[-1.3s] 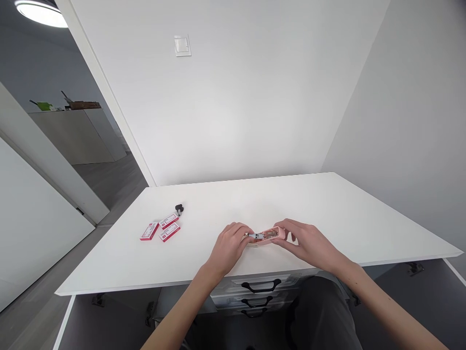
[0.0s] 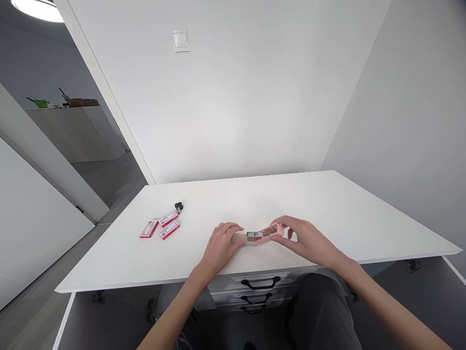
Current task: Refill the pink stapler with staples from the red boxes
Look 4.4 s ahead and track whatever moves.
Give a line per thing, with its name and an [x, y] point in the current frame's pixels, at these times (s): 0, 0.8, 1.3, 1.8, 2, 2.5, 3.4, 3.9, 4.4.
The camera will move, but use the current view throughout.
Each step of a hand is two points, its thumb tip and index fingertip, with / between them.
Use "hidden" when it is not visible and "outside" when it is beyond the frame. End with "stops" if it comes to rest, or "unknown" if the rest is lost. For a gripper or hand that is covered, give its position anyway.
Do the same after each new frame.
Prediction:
pink stapler: [261, 235] [249, 235] [236, 237] [228, 239] [228, 240] [228, 241] [236, 238] [238, 231] [247, 231]
red and white staple box: [149, 228] [149, 228] [149, 228] [149, 228] [149, 228] [149, 228] [149, 231] [152, 225] [208, 233]
red and white staple box: [169, 218] [169, 218] [169, 218] [169, 218] [169, 218] [169, 218] [169, 218] [170, 219] [218, 223]
red and white staple box: [170, 229] [170, 229] [170, 229] [170, 229] [170, 229] [170, 229] [170, 229] [170, 229] [220, 237]
left hand: [246, 241]/[246, 233] [239, 232]/[241, 230] [230, 239]/[232, 235] [212, 238]/[215, 230] [212, 238]/[215, 231] [213, 239]/[215, 232] [167, 233]/[150, 224] [173, 233]/[169, 220] [224, 240]/[218, 225]
right hand: [273, 234]/[274, 233] [255, 227]/[260, 235] [235, 233]/[237, 232] [229, 238]/[234, 240] [229, 239]/[233, 239] [225, 241]/[231, 239] [248, 245]/[247, 239] [248, 241]/[248, 235] [250, 244]/[250, 226]

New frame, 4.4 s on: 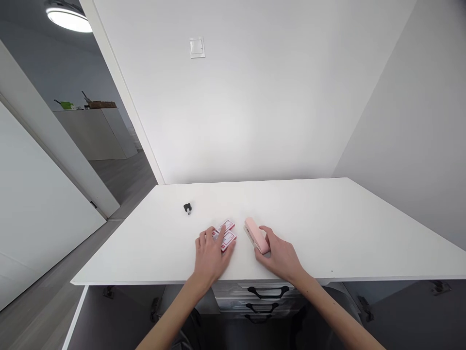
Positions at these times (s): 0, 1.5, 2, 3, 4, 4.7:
red and white staple box: [216, 234] [244, 241] stops
red and white staple box: [226, 226] [235, 221] [235, 221] [241, 230] [246, 237] [246, 237]
red and white staple box: [229, 239] [246, 249] stops
small black clip: [188, 208] [188, 208] [188, 208] [188, 208] [188, 208] [205, 207]
left hand: [232, 243]/[227, 227] [251, 255]/[250, 228] [252, 256]/[251, 227] [241, 238]/[239, 217] [240, 248]/[235, 220] [204, 211]/[206, 204]
right hand: [260, 249]/[259, 230] [258, 252]/[258, 230] [256, 252]/[258, 229] [268, 231]/[265, 226] stops

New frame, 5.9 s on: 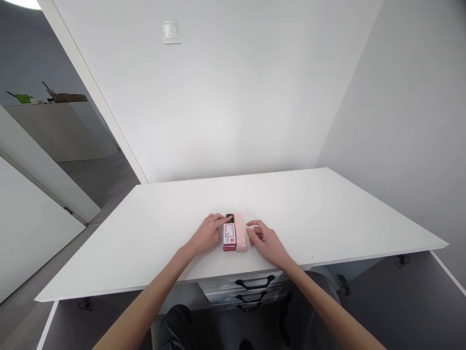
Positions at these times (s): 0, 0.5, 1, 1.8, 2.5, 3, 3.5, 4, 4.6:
pink stapler: [240, 232] [240, 232] [241, 232] [261, 225] [260, 227] [268, 223] [295, 212] [318, 205] [317, 203]
red and white staple box: [229, 241] [229, 241] [233, 240] [252, 235] [252, 236] [261, 233] [289, 221] [312, 211] [306, 209]
red and white staple box: [229, 234] [229, 234] [233, 235] [252, 230] [251, 231] [260, 227] [288, 216] [311, 206] [307, 205]
red and white staple box: [229, 248] [229, 248] [233, 248] [253, 242] [253, 242] [263, 239] [291, 226] [314, 215] [306, 214]
small black clip: [230, 218] [231, 218] [232, 218] [247, 215] [244, 217] [250, 214] [276, 204] [299, 195] [296, 196]
left hand: [216, 231]/[234, 218] [220, 216]/[224, 209] [225, 215]/[232, 211] [225, 212]/[232, 206] [193, 216]/[200, 214] [194, 217]/[200, 215] [194, 216]/[201, 216] [195, 215]/[202, 216] [198, 215]/[203, 217]
right hand: [248, 229]/[246, 229] [248, 230]/[245, 228] [245, 230]/[242, 223] [265, 219]/[261, 213] [222, 227]/[229, 210] [233, 222]/[239, 208] [260, 209]/[266, 198] [283, 198]/[286, 190] [320, 208]/[333, 199]

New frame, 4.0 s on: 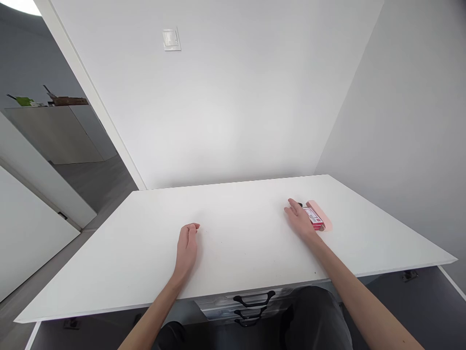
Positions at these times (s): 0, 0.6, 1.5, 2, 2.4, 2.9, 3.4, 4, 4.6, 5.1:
left hand: [192, 227]/[199, 227] [195, 226]/[201, 228] [196, 227]/[202, 229] [200, 228]/[203, 229] [208, 241]/[202, 255] [197, 256]/[179, 264] [195, 257]/[179, 263] [195, 254]/[176, 262] stops
right hand: [284, 208]/[287, 199] [323, 221]/[337, 210] [317, 213]/[319, 208] [333, 223]/[335, 217] [277, 241]/[273, 243] [277, 239]/[273, 241] [278, 241]/[274, 242] stops

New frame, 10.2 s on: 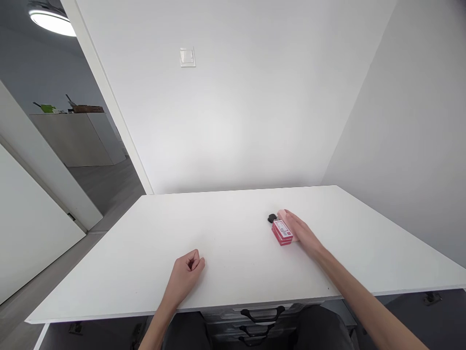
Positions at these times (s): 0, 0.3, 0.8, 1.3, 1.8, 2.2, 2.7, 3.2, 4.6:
pink stapler: [289, 225] [255, 233] [247, 239] [250, 236] [252, 237] [253, 239] [253, 239] [258, 236] [250, 247]
red and white staple box: [282, 233] [249, 245] [238, 250] [242, 247] [242, 247] [215, 244] [191, 247] stops
red and white staple box: [282, 228] [249, 239] [238, 244] [238, 242] [237, 241] [211, 238] [191, 241] stops
red and white staple box: [282, 240] [250, 252] [240, 257] [241, 253] [239, 251] [239, 251] [239, 251] [218, 246] [167, 259]
small black clip: [272, 218] [242, 223] [234, 225] [236, 223] [236, 223] [236, 223] [236, 223] [206, 222] [165, 232]
left hand: [204, 260]/[189, 269] [203, 262]/[189, 270] [206, 261]/[193, 271] [241, 256]/[238, 229] [245, 253]/[234, 229] [217, 244]/[204, 229] [227, 242]/[227, 230] [215, 230]/[216, 227] [211, 257]/[213, 244]
right hand: [288, 214]/[285, 213] [257, 225]/[255, 218] [249, 242]/[248, 226] [253, 251]/[251, 229] [257, 247]/[254, 231] [258, 247]/[254, 233] [258, 244]/[255, 234] [264, 243]/[262, 233] [254, 251]/[251, 242]

